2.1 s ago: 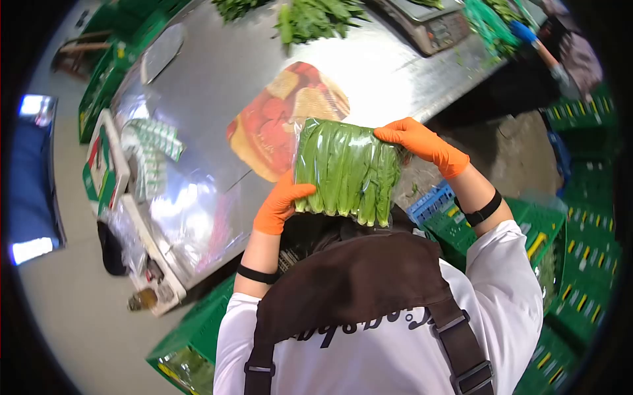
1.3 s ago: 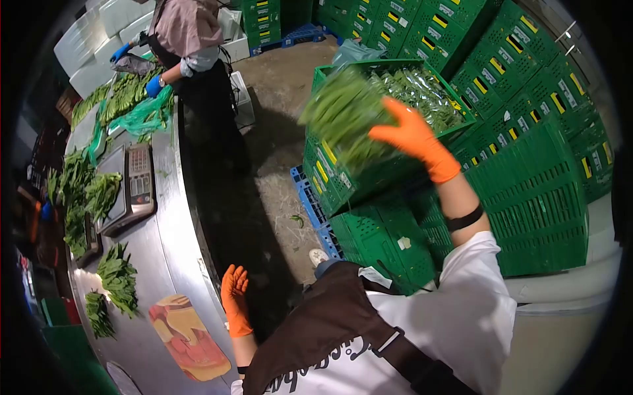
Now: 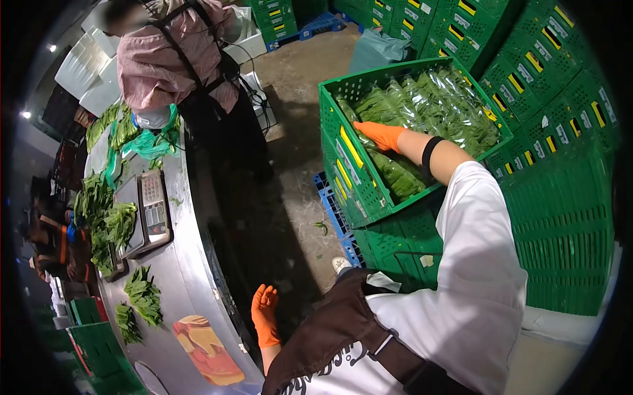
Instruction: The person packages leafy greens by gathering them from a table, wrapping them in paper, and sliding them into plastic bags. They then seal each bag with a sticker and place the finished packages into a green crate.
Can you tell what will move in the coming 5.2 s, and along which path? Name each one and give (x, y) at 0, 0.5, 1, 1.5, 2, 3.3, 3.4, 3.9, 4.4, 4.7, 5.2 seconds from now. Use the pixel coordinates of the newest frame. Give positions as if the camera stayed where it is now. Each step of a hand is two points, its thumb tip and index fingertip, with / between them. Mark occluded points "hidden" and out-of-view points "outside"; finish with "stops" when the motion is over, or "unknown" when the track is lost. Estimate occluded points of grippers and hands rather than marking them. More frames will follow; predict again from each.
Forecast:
clear bag packed with leafy greens: (389, 161) (391, 161) (395, 174) (395, 166) hidden hidden hidden hidden hidden hidden hidden
red and tan printed wrapping sheet: (208, 350) (208, 350) (208, 350) (208, 350) (206, 351) (216, 335) (216, 335) (216, 335) (212, 345) (212, 355) (210, 351)
bunch of leafy greens: (144, 295) (144, 295) (144, 295) (144, 295) (144, 295) (150, 304) (152, 308) (209, 349) (212, 343) (204, 358) (200, 359)
left hand: (256, 293)/(264, 287) (262, 296)/(268, 290) (255, 292)/(262, 287) (256, 299)/(261, 293) (200, 341)/(191, 344) (136, 305)/(140, 299) (136, 310)/(140, 303) (209, 348)/(211, 365) (215, 378)/(220, 376) (206, 366)/(210, 362) (236, 392)/(237, 393)
right hand: (355, 125)/(356, 134) (361, 101)/(365, 110) (384, 165)/(369, 136) (384, 157)/(384, 139) (194, 285)/(191, 282) (132, 301)/(133, 292) (133, 306)/(135, 297) (200, 350)/(185, 344) (185, 326)/(180, 316) (193, 365)/(185, 367) (209, 357)/(190, 363)

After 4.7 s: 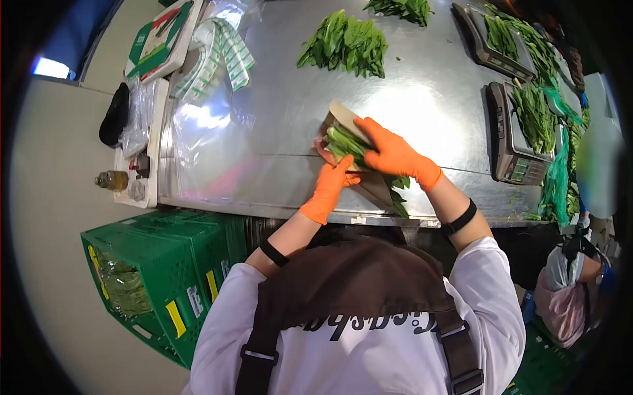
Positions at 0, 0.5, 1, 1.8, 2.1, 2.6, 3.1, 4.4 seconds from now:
red and tan printed wrapping sheet: (358, 163) (362, 153) (289, 195) (305, 204) (320, 169) (335, 165) (344, 176) (369, 164)
bunch of leafy greens: (364, 160) (356, 137) (268, 186) (288, 195) (313, 156) (333, 146) (356, 184) (372, 161)
clear plastic bag: hidden hidden (237, 155) (243, 156) (273, 147) (291, 137) (333, 156) (372, 172)
left hand: (351, 157)/(351, 160) (282, 162)/(277, 155) (245, 165)/(244, 165) (247, 165)/(245, 166) (273, 158)/(269, 158) (360, 176)/(354, 167) (310, 172)/(336, 178) (326, 169)/(333, 190)
right hand: (369, 154)/(362, 124) (362, 167)/(357, 121) (286, 204)/(249, 175) (311, 220)/(273, 186) (321, 183)/(316, 139) (340, 181)/(344, 141) (382, 206)/(382, 189) (390, 148)/(390, 137)

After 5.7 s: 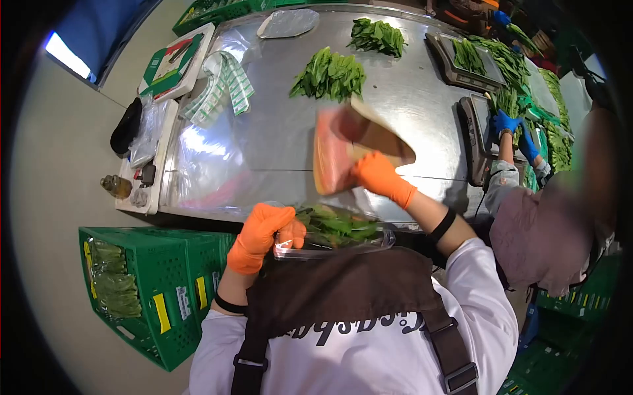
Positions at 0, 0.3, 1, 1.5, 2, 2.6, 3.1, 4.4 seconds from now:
red and tan printed wrapping sheet: (356, 146) (342, 161) stops
bunch of leafy greens: (334, 226) (330, 218) (291, 196) (295, 209) (295, 206) (295, 207) (280, 187) (310, 218)
clear plastic bag: (332, 231) (331, 225) (294, 204) (301, 220) (303, 219) (299, 217) (280, 187) (310, 218)
left hand: (289, 206)/(284, 242) (289, 208)/(289, 245) (274, 240)/(280, 245) (280, 260)/(285, 264) (279, 262)/(283, 265) (271, 246)/(270, 243) (224, 174)/(227, 170) (269, 222)/(269, 226)
right hand: (359, 181)/(357, 175) (322, 184)/(310, 199) (327, 215)/(328, 209) (312, 264)/(308, 259) (339, 286)/(341, 282) (346, 228)/(341, 225) (316, 148)/(316, 145) (346, 211)/(351, 220)

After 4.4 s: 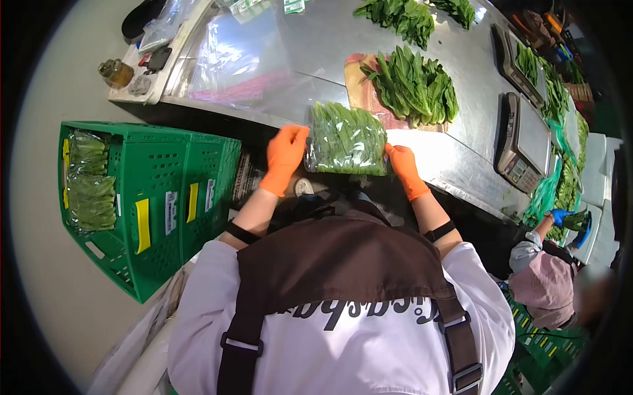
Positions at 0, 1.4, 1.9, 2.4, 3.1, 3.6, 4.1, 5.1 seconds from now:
bunch of leafy greens: (346, 140) (354, 125) (179, 145) (81, 189) (88, 175) stops
clear plastic bag: (346, 140) (353, 123) (177, 143) (81, 189) (88, 175) stops
left hand: (306, 130)/(302, 135) (297, 108)/(306, 100) (157, 206)/(175, 171) (216, 234)/(221, 223) (276, 133)/(290, 135) (415, 85)/(404, 79) (407, 76)/(389, 70) (364, 97)/(356, 87)
right hand: (386, 145)/(385, 156) (417, 51)/(404, 70) (163, 162)/(112, 128) (95, 171)/(90, 162) (364, 17)/(364, 13) (429, 90)/(441, 83) (428, 85)/(442, 80) (457, 151)/(458, 142)

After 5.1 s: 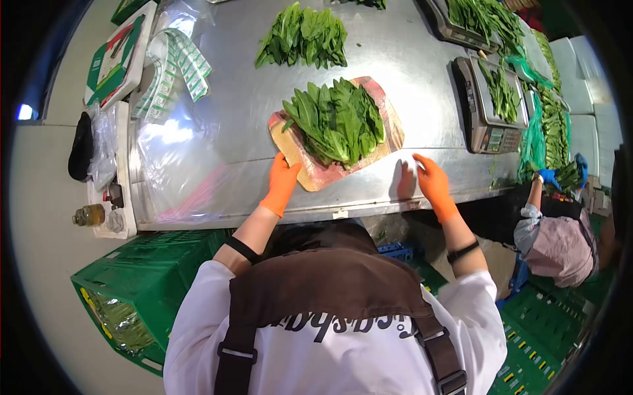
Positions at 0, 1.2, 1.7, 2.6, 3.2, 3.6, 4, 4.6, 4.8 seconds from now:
red and tan printed wrapping sheet: (336, 135) (320, 165) (319, 176) (262, 208) (286, 168) (314, 159) (320, 170) (317, 166) (322, 170)
bunch of leafy greens: (336, 121) (335, 159) (302, 168) (242, 212) (279, 196) (303, 186) (326, 177) (317, 167) (325, 174)
clear plastic bag: hidden hidden (182, 172) (190, 173) (225, 154) (275, 124) (321, 158) (323, 178) (323, 189)
left hand: (301, 161)/(291, 150) (312, 181)/(312, 173) (214, 187)/(208, 185) (216, 181)/(214, 183) (229, 164)/(229, 165) (299, 170)/(277, 158) (283, 183)/(304, 179) (251, 164)/(268, 187) (244, 186)/(252, 218)
right hand: (419, 168)/(416, 157) (328, 183)/(323, 180) (324, 188)/(325, 179) (259, 222)/(256, 213) (284, 178)/(285, 170) (328, 165)/(330, 159) (361, 173)/(360, 162) (370, 134)/(373, 155) (393, 140)/(392, 157)

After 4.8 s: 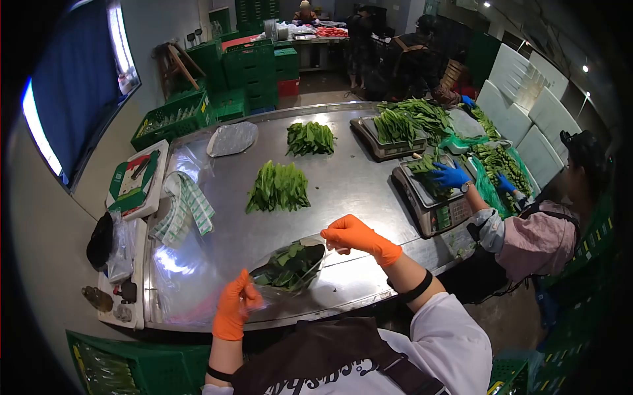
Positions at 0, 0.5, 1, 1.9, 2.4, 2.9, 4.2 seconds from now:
red and tan printed wrapping sheet: (292, 267) (310, 268) (309, 266) (375, 212) (336, 254) stops
bunch of leafy greens: (291, 265) (300, 262) (294, 257) (327, 286) (308, 311) (291, 290) (290, 315)
clear plastic bag: (289, 270) (299, 271) (294, 275) (324, 290) (308, 315) (293, 297) (298, 324)
left hand: (242, 271)/(247, 293) (267, 266)/(275, 285) (247, 265)/(263, 292) (299, 275)/(302, 301) (279, 302)/(282, 329) (290, 334)/(295, 345) (289, 357)/(292, 359)
right hand: (323, 233)/(328, 245) (308, 282)/(317, 276) (316, 277)/(315, 275) (438, 164)/(446, 158) (327, 302)/(326, 304) (311, 277)/(319, 259) (299, 368)/(297, 365)

